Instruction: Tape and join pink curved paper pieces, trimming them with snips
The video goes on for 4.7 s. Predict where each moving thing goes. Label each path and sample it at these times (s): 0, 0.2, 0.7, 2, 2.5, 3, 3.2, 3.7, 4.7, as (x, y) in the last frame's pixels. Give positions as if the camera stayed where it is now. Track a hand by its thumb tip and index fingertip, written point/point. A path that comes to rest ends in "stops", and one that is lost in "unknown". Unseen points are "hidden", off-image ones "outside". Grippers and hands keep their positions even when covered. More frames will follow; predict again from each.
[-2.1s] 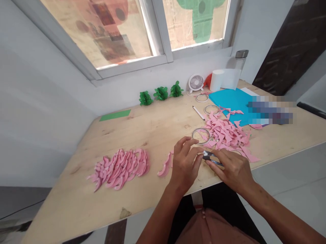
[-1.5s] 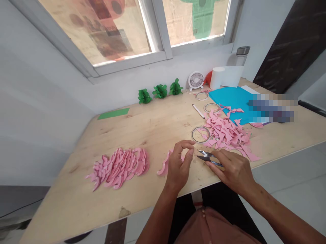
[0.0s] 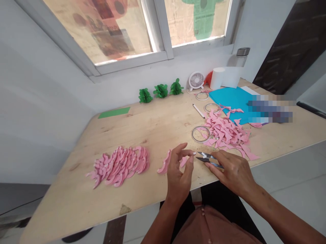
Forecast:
blue-handled thread snips: (209, 159) (208, 159) (209, 158) (204, 164) (204, 164) (206, 168) (206, 170) (207, 167) (212, 149)
left hand: (191, 158)/(187, 146) (193, 162)/(189, 147) (190, 154)/(176, 143) (195, 155)/(189, 144) (195, 155)/(191, 143) (195, 155)/(191, 142) (193, 154)/(189, 141) (192, 150)/(188, 136) (200, 139)/(208, 124)
right hand: (208, 163)/(210, 157) (207, 162)/(209, 156) (206, 162)/(204, 159) (210, 163)/(204, 159) (207, 160)/(201, 159) (206, 160)/(203, 162) (208, 159)/(204, 161) (218, 149)/(215, 150) (230, 150)/(228, 153)

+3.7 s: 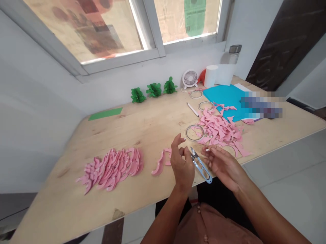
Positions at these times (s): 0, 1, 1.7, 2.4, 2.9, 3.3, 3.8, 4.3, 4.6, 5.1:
blue-handled thread snips: (201, 165) (206, 147) (202, 147) stops
pink curved paper piece: (159, 165) (159, 165) (159, 165) (159, 165) (159, 165) (159, 165) (159, 165) (159, 165) (155, 166) (166, 174)
pink curved paper piece: (169, 161) (169, 161) (169, 161) (169, 161) (169, 161) (169, 161) (169, 161) (169, 161) (169, 161) (176, 160)
left hand: (185, 150)/(180, 136) (194, 138)/(201, 123) (200, 149)/(190, 138) (195, 146)/(189, 138) unknown
right hand: (211, 148)/(208, 149) (222, 148)/(220, 151) (213, 141)/(209, 140) (214, 141)/(209, 138) (214, 144)/(210, 142) (214, 147)/(211, 144) (192, 155)/(192, 150) (183, 158)/(183, 154) (174, 157)/(177, 149) (169, 156)/(180, 137)

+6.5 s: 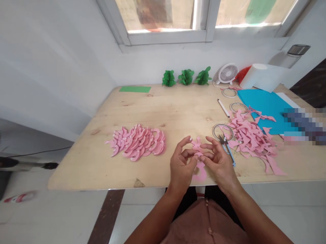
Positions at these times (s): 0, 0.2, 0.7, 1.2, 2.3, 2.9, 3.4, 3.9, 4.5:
pink curved paper piece: (200, 170) (200, 169) (201, 167) (201, 163) (204, 165) stops
left hand: (200, 156)/(190, 139) (198, 153)/(188, 138) (199, 153)/(189, 139) (198, 149)/(190, 134) (202, 149)/(192, 135) stops
right hand: (200, 155)/(206, 138) (201, 155)/(208, 138) (202, 155)/(208, 139) (209, 151)/(206, 148) (207, 152)/(205, 148) (206, 154)/(205, 149) (207, 155)/(205, 149) stops

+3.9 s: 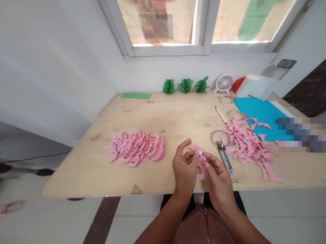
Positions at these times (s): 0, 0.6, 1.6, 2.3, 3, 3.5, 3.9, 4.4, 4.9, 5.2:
pink curved paper piece: (202, 171) (201, 171) (203, 173) (204, 174) (205, 175) (204, 179) (204, 190) (205, 190) (202, 182) (199, 170)
pink curved paper piece: (201, 157) (202, 157) (201, 158) (203, 162) (203, 163) (202, 164) (207, 175) (207, 176) (203, 168) (200, 160)
left hand: (200, 155)/(191, 142) (200, 154)/(191, 142) (201, 158)/(193, 144) (203, 158)/(192, 144) (205, 163)/(193, 145) (203, 163)/(193, 147) (206, 170)/(195, 148) (205, 172)/(198, 147) (202, 165)/(194, 145) (199, 154)/(188, 141)
right hand: (204, 161)/(203, 154) (203, 162)/(203, 153) (203, 158)/(207, 148) (204, 158)/(208, 147) (205, 160)/(208, 148) (205, 161)/(208, 149) (210, 156)/(210, 144) (208, 157)/(205, 145) (213, 160)/(215, 146) (207, 172)/(215, 154)

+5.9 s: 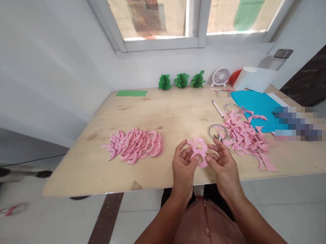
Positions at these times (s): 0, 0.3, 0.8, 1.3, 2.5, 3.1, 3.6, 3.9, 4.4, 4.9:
pink curved paper piece: (202, 161) (201, 161) (202, 160) (201, 158) (202, 158) (198, 154) (201, 159) (203, 159) (202, 162) (199, 164)
right hand: (207, 156)/(214, 140) (206, 155)/(212, 140) (206, 158)/(212, 140) (208, 158)/(211, 141) (206, 157)/(210, 144) (206, 164)/(205, 149) (205, 158)/(208, 144) (206, 156)/(209, 143) (207, 156)/(207, 144) (203, 156)/(205, 144)

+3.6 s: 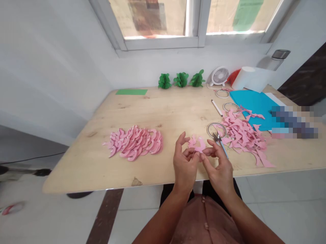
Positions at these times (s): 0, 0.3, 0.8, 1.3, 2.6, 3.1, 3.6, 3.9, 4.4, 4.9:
pink curved paper piece: (200, 155) (202, 156) (201, 158) (198, 160) (153, 146) (161, 151) stops
pink curved paper piece: (201, 145) (204, 145) (203, 147) (202, 148) (146, 134) (162, 130) (170, 132) (169, 132) (167, 131) (155, 139)
left hand: (199, 152)/(186, 133) (201, 153)/(188, 135) (198, 151)/(186, 134) (195, 154)/(184, 137) (145, 143)/(138, 130) (170, 152)/(166, 141) (171, 134)/(168, 117) (170, 134)/(172, 117) (165, 136)/(167, 117) (150, 147)/(156, 130)
right hand: (204, 155)/(207, 141) (205, 152)/(208, 140) (206, 152)/(206, 141) (202, 152)/(204, 141) (187, 149)/(189, 140) (189, 152)/(185, 148) (193, 155)/(189, 151) (196, 155)/(192, 151) (198, 156)/(193, 151) (194, 159)/(189, 153)

